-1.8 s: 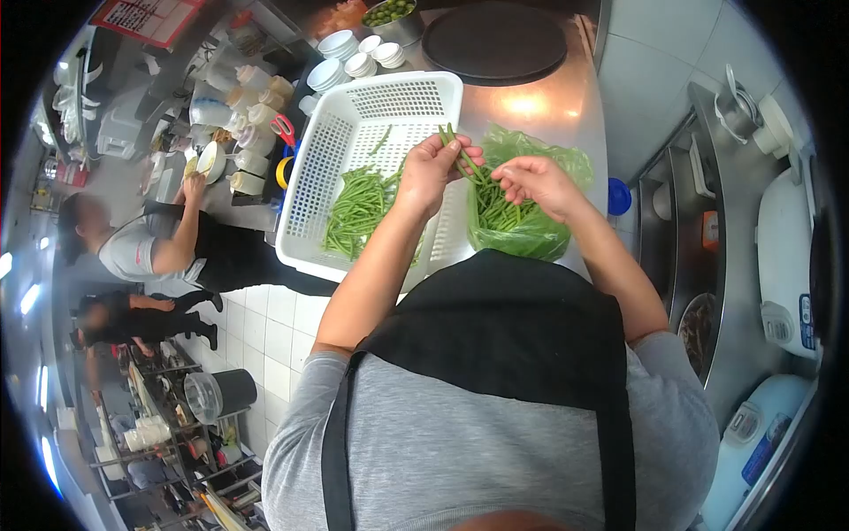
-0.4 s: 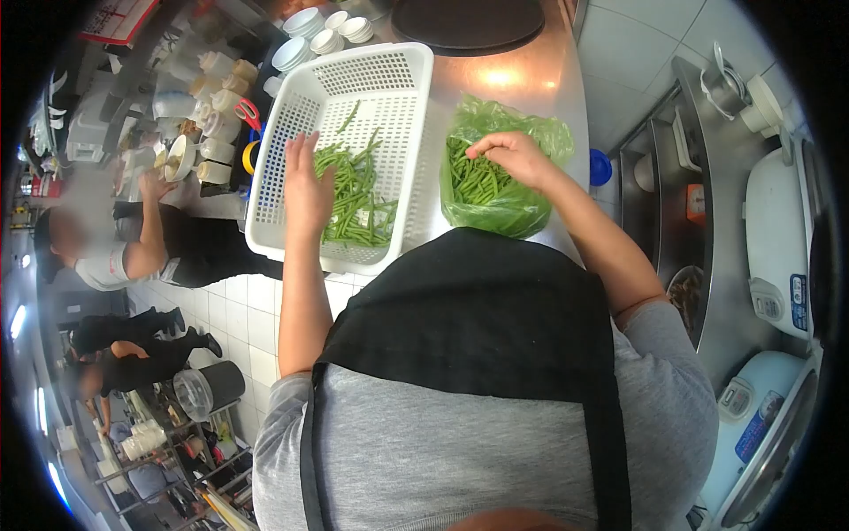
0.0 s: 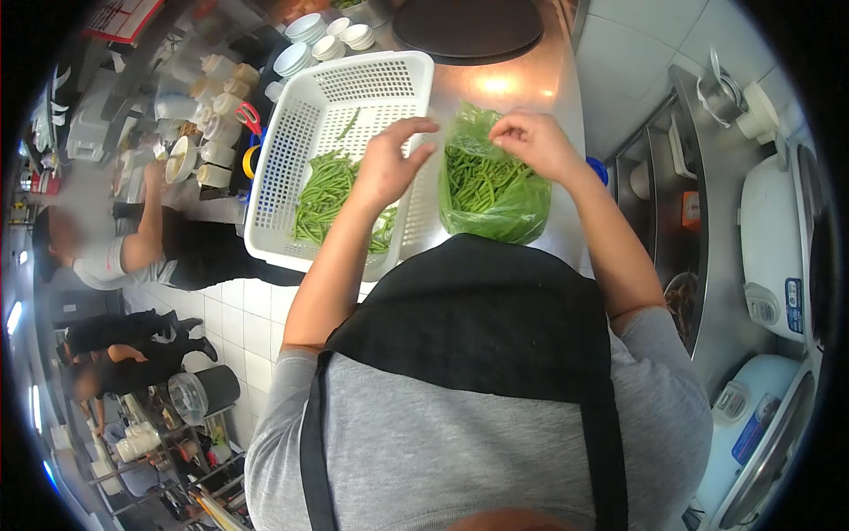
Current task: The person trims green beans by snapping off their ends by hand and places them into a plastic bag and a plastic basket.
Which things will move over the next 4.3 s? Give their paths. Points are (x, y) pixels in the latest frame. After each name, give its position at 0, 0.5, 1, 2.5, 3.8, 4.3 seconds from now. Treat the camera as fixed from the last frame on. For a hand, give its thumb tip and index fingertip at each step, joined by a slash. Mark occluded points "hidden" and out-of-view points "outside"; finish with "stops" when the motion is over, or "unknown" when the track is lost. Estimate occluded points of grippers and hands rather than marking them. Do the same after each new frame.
green bean: hidden hidden hidden (461, 137) (323, 161) hidden
left hand: (434, 149)/(433, 125) (478, 162)/(484, 158) (458, 160)/(466, 149) (453, 126)/(447, 123) (325, 169)/(320, 163) (470, 225)/(472, 219)
right hand: (501, 143)/(495, 139) (517, 170)/(508, 166) (527, 150)/(513, 137) (481, 150)/(476, 144) (492, 147)/(483, 142) (524, 130)/(518, 119)

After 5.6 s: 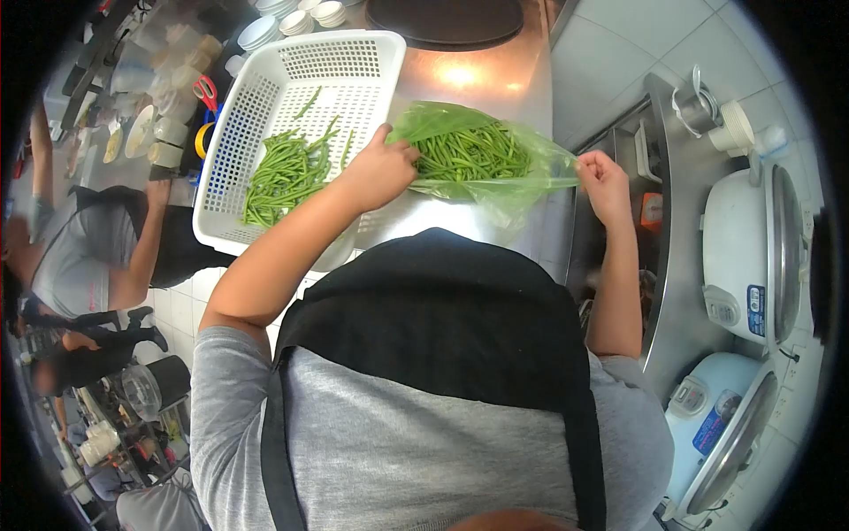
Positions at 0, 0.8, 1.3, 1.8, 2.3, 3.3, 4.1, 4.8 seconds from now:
green plastic bag of beans: (478, 159) (458, 174) stops
green bean: hidden (464, 145) (435, 139) (429, 157) (431, 149) (416, 144) (417, 208) hidden
left hand: (401, 176)/(401, 175) (461, 158)/(463, 135) (423, 145)/(427, 141) (415, 167)/(415, 169) (421, 166)/(423, 169) (423, 163)/(423, 151) (405, 197)/(404, 198) (318, 159)/(323, 139)
right hand: (578, 167)/(577, 165) (477, 156)/(472, 140) (489, 139)/(483, 122) (453, 159)/(453, 151) (466, 120)/(455, 125) (437, 125)/(431, 131) (415, 193)/(419, 190) (476, 172)/(475, 166)

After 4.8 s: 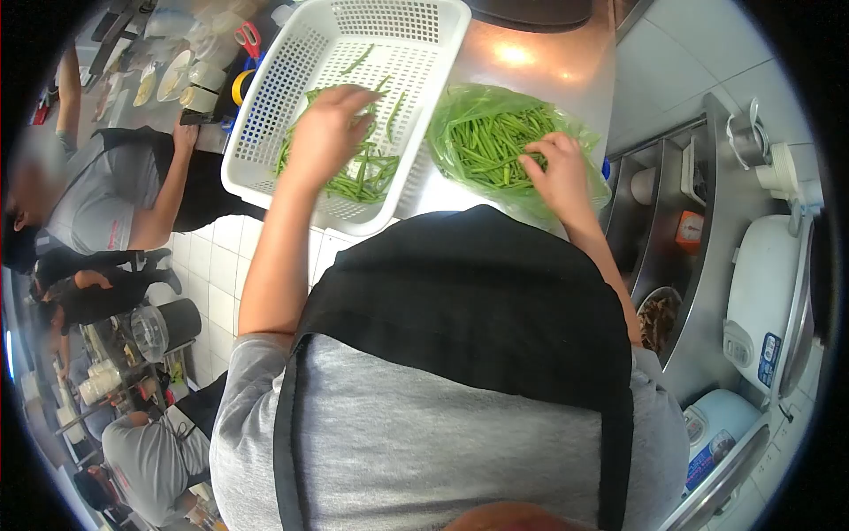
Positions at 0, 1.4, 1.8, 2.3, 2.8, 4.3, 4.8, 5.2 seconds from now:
green bean: hidden (522, 120) (499, 109) (303, 110) hidden hidden hidden hidden
green bean: hidden hidden hidden (521, 158) (501, 130) (499, 117) (492, 123) (490, 134)
left hand: (368, 118)/(376, 98) (519, 136)/(514, 131) (501, 107)/(501, 106) (321, 106)/(312, 93) (483, 123)/(490, 101) (491, 107)/(483, 103) (484, 140)/(482, 126) (479, 131)/(476, 120)
right hand: (532, 158)/(532, 151) (551, 98)/(542, 94) (517, 139)/(515, 134) (538, 165)/(541, 159) (521, 141)/(517, 129) (519, 127)/(517, 125) (507, 121)/(509, 118) (498, 137)/(499, 130)

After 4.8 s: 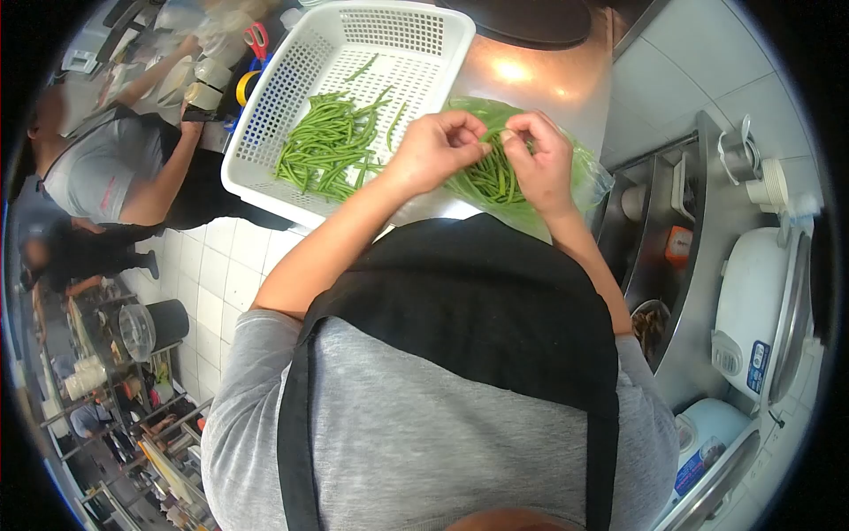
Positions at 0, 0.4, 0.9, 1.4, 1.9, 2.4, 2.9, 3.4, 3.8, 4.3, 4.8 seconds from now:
green bean: (492, 135) (491, 145) (445, 58) hidden hidden hidden hidden hidden hidden hidden hidden
green bean: hidden hidden hidden hidden (513, 132) (506, 133) (467, 110) (510, 150) hidden hidden hidden
left hand: (484, 151)/(482, 137) (480, 142)/(478, 132) (438, 46)/(435, 37) (399, 118)/(395, 104) (509, 144)/(505, 131) (494, 148)/(489, 137) (467, 105)/(463, 98) (494, 164)/(493, 156) (354, 146)/(345, 121) (467, 142)/(482, 124) (509, 137)/(509, 138)
right hand: (507, 133)/(509, 130) (498, 148)/(499, 142) (541, 106)/(533, 107) (514, 163)/(522, 156) (525, 135)/(521, 127) (527, 124)/(521, 121) (507, 148)/(506, 143) (539, 130)/(535, 141) (489, 170)/(493, 150) (497, 158)/(502, 149) (526, 133)/(534, 126)

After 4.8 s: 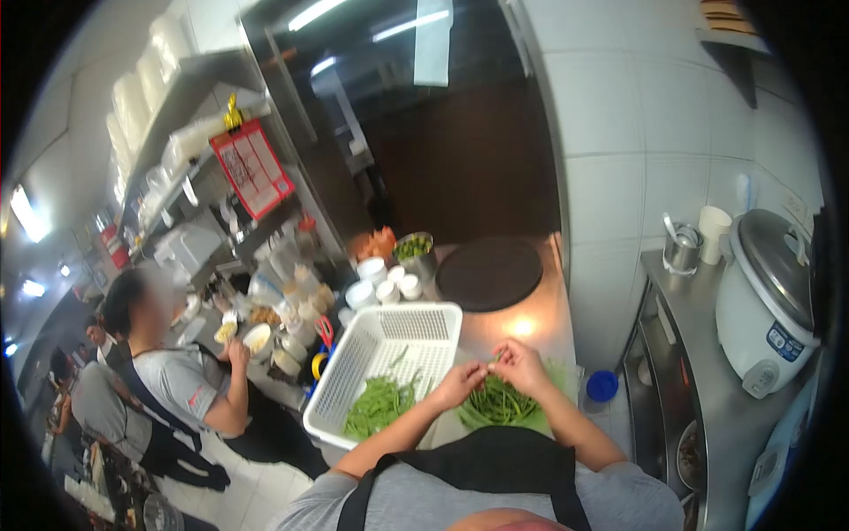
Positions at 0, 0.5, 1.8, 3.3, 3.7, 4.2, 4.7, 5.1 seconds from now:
green bean: (488, 366) (449, 367) (475, 387) hidden hidden hidden hidden hidden
left hand: (486, 373)/(489, 374) (443, 379)/(442, 374) (461, 392)/(460, 387) (463, 396)/(455, 388) (489, 371)/(493, 357) (483, 385)/(482, 381) (476, 370)/(475, 369) (451, 363)/(450, 360)
right hand: (491, 366)/(495, 360) (460, 365)/(460, 362) (494, 390)/(494, 388) (501, 380)/(500, 377) (514, 364)/(510, 361) (501, 375)/(503, 371) (477, 364)/(477, 361) (478, 378)/(478, 373)

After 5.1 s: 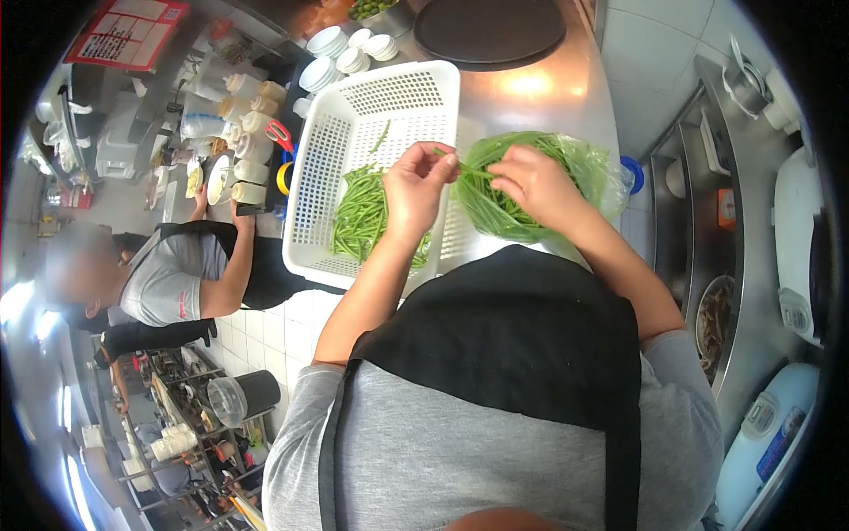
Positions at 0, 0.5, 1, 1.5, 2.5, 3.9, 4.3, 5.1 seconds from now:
green bean: (470, 169) (492, 225) hidden hidden hidden hidden hidden hidden
small bunch of green beans: hidden hidden hidden hidden (524, 154) (480, 153) (470, 136) (363, 210)
left hand: (452, 158)/(450, 153) (490, 217)/(495, 209) (406, 207)/(398, 183) (512, 188)/(510, 164) (521, 156)/(531, 167) (475, 136)/(484, 133) (459, 127)/(466, 124) (341, 202)/(322, 180)
right hand: (498, 183)/(497, 173) (508, 173)/(506, 171) (530, 165)/(533, 156) (540, 165)/(534, 155) (541, 152)/(537, 145) (509, 184)/(507, 174) (518, 154)/(515, 157) (536, 189)/(531, 173)

